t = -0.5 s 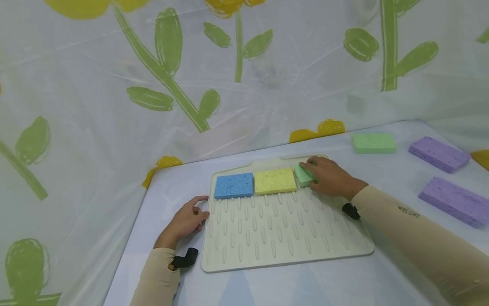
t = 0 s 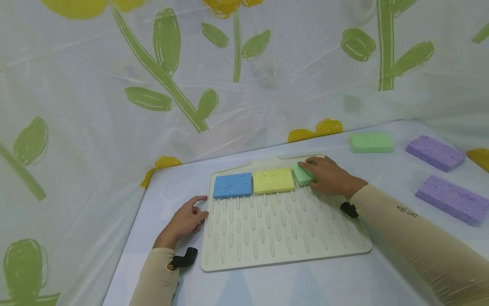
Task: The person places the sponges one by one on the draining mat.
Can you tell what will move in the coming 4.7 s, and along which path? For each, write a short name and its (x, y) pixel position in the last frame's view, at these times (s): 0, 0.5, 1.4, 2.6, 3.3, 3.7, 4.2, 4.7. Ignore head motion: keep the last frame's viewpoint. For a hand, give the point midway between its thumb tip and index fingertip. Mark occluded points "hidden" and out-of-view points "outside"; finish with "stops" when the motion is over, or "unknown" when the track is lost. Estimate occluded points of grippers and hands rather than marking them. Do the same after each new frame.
light green sponge: (371, 142) (371, 142) (371, 142) (371, 142) (362, 144) (362, 145) (362, 149) (360, 155)
right hand: (304, 173) (319, 161) (352, 148) (363, 146) (366, 147) (366, 149) (365, 151) (359, 156)

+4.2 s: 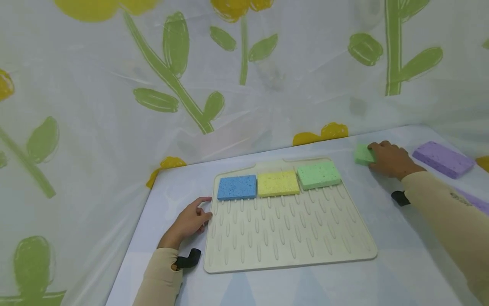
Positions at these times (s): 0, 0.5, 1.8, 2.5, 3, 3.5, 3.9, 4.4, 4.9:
light green sponge: (368, 154) (366, 160) (352, 172) (340, 185) (334, 194) (332, 203) (331, 205) stops
right hand: (371, 156) (364, 161) (349, 175) (336, 189) (331, 200) (328, 209) (327, 210) stops

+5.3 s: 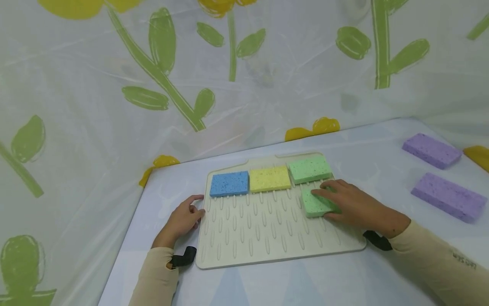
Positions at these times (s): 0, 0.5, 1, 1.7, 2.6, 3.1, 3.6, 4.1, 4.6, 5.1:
purple sponge: (449, 196) (449, 196) (449, 196) (449, 196) (449, 196) (427, 191) (411, 190) (387, 190) (365, 192) (342, 196)
right hand: (319, 206) (319, 204) (342, 192) (379, 179) (418, 183) (420, 187) (401, 183) (378, 180) (360, 180) (338, 186)

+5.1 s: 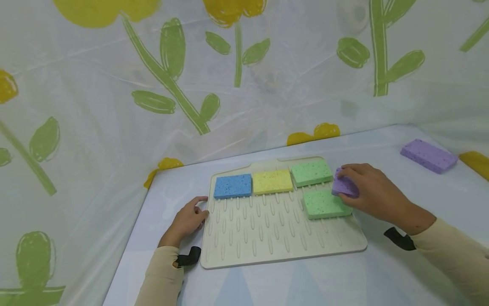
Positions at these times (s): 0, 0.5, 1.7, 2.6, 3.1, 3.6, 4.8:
purple sponge: (347, 184) (330, 189) (297, 197) (275, 204) (271, 210) (271, 214) (272, 218)
right hand: (340, 188) (323, 193) (289, 202) (268, 212) (263, 219) (263, 222) (266, 224)

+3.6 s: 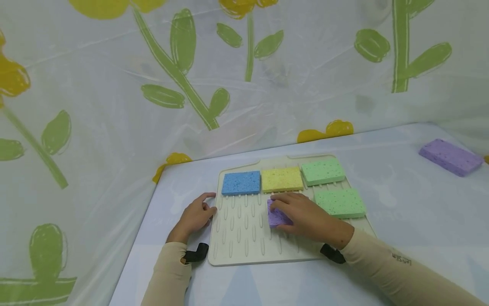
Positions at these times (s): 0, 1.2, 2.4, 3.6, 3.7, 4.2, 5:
right hand: (272, 221) (275, 223) (283, 208) (308, 177) (310, 174) (318, 162) (336, 151)

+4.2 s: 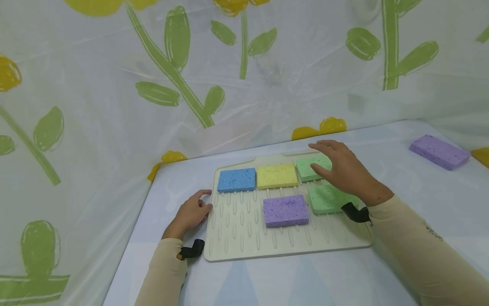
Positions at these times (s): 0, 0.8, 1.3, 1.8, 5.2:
right hand: (311, 158) (329, 146) (345, 151) (362, 155) unknown

